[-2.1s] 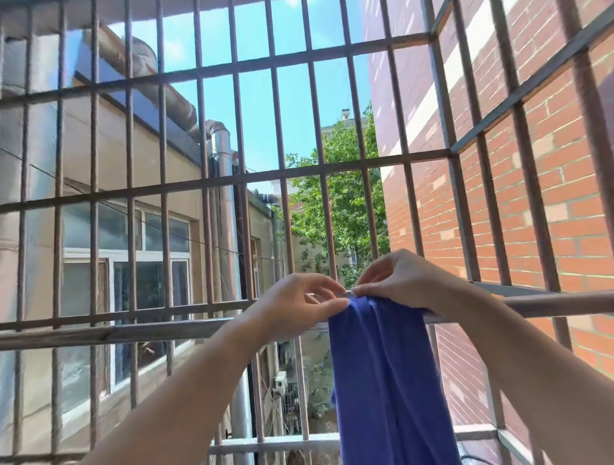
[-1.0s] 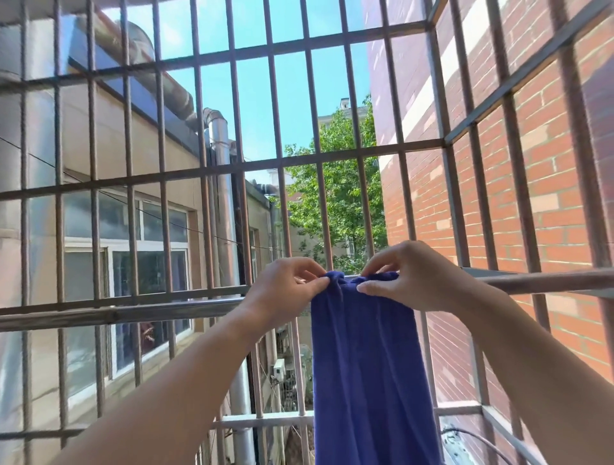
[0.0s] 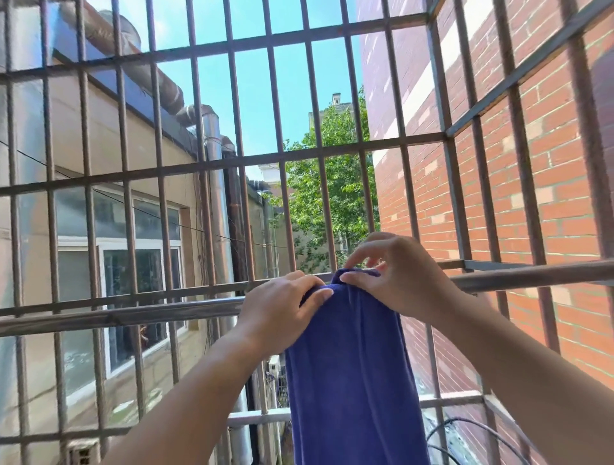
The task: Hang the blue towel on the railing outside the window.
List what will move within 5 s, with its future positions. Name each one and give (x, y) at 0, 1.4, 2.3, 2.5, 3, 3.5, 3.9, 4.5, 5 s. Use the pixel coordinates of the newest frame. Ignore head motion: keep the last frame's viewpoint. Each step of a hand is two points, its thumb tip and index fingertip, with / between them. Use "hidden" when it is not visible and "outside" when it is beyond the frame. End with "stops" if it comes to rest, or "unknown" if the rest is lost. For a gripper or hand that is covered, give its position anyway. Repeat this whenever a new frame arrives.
blue towel: (352, 374) (348, 369) (371, 374) (367, 381) (356, 387) (376, 391) (369, 390) (339, 368) (339, 389)
left hand: (329, 285)/(329, 285) (343, 284)/(337, 286) (341, 297)/(339, 282) (328, 292)/(326, 287) (265, 294)/(275, 295) (287, 295)/(283, 297) (303, 298)/(303, 289) (271, 268)/(274, 273) (289, 291)/(288, 298)
right hand: (337, 276)/(341, 268) (409, 260)/(403, 263) (431, 295)/(424, 275) (366, 300)/(363, 277) (352, 296)/(345, 283) (392, 283)/(394, 292) (379, 296)/(382, 287) (354, 251)/(354, 250) (369, 313)/(364, 280)

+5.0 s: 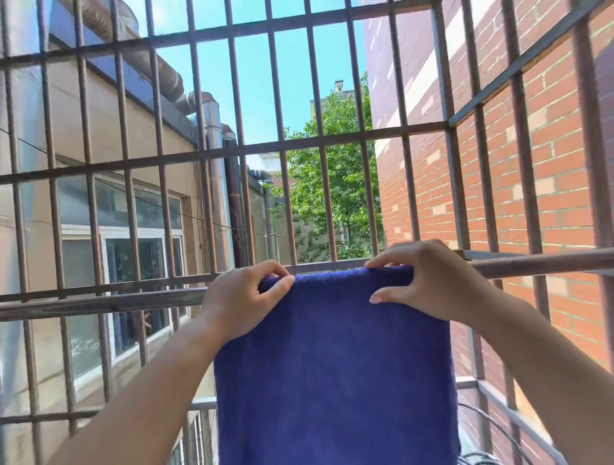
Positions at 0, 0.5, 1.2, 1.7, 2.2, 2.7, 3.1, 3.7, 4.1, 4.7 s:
blue towel: (336, 370) (336, 368) (338, 360) (348, 370) (350, 386) (357, 383) (355, 392) (355, 399) (357, 403) (356, 430)
left hand: (288, 278)/(288, 284) (300, 299)/(300, 279) (287, 265)/(289, 263) (287, 258)/(284, 261) (282, 301)/(283, 277) (285, 271)/(290, 271) (279, 276)/(282, 280) (296, 293)/(290, 279) (297, 293)/(298, 277) (305, 310)/(297, 275)
right hand: (366, 299)/(361, 267) (376, 271)/(374, 265) (396, 253)/(389, 250) (379, 269)/(384, 264) (378, 277)/(375, 270) (385, 262)/(389, 258) (375, 282)/(377, 268) (372, 290)/(371, 266) (367, 288)/(365, 262) (367, 294)/(368, 272)

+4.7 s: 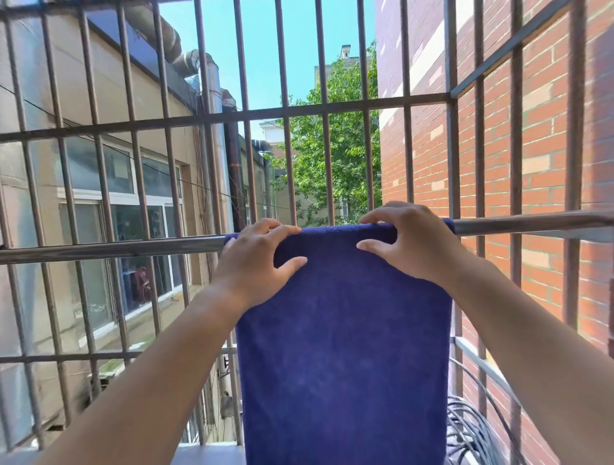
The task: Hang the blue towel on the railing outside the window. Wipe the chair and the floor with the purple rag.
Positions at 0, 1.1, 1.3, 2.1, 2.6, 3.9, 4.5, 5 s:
blue towel: (342, 347) outside outside outside hidden hidden hidden hidden
left hand: (305, 256)/(298, 227) outside outside unknown
right hand: (358, 243)/(360, 225) outside outside unknown

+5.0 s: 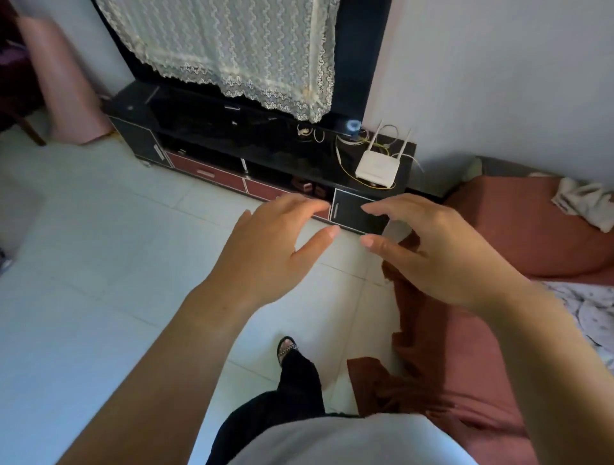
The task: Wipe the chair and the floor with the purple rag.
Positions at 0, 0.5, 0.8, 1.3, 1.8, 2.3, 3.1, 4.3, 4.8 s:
left hand: (334, 224)/(331, 201) (182, 62)/(188, 66) (164, 10)/(170, 25) outside outside outside outside outside outside
right hand: (366, 237)/(356, 204) (213, 66)/(213, 65) outside/(179, 7) outside outside outside outside outside outside

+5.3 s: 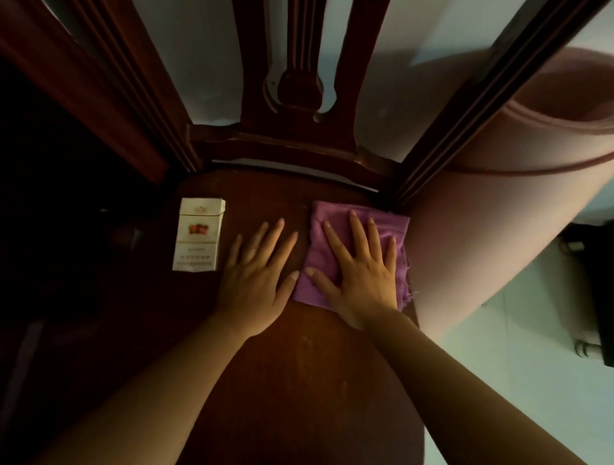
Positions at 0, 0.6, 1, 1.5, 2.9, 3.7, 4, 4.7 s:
purple rag: (355, 257) (352, 260) (348, 272) outside hidden hidden hidden hidden
right hand: (311, 266)/(328, 219) (310, 264)/(322, 229) (340, 269)/(343, 240) unknown

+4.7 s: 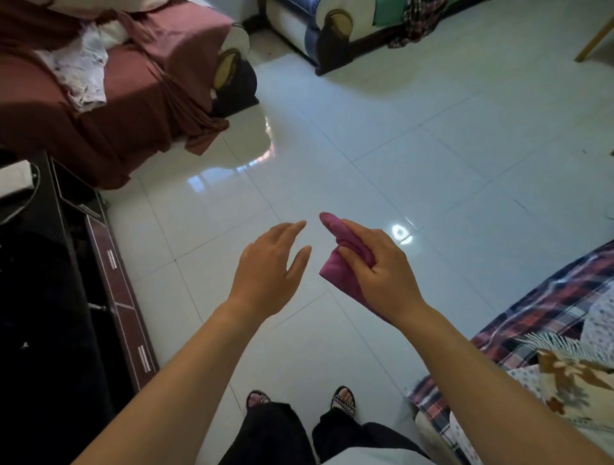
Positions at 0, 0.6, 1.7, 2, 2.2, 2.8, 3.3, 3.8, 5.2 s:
purple rag: (347, 258) (308, 156) (355, 251) (358, 258) (360, 259) (364, 253) (367, 245) (369, 247) (353, 241)
left hand: (309, 245)/(303, 219) (291, 141)/(296, 130) (345, 242)/(347, 235) (342, 247)/(345, 241) (342, 246)/(345, 239) (349, 238)/(353, 229) (350, 238)/(353, 230) (349, 237)/(353, 229) (328, 223)/(330, 214)
right hand: (345, 245)/(341, 218) (309, 146)/(313, 131) (354, 247)/(359, 241) (353, 253)/(357, 248) (353, 254)/(357, 250) (359, 246)/(363, 244) (361, 240)/(365, 237) (363, 240)/(368, 238) (346, 236)/(350, 231)

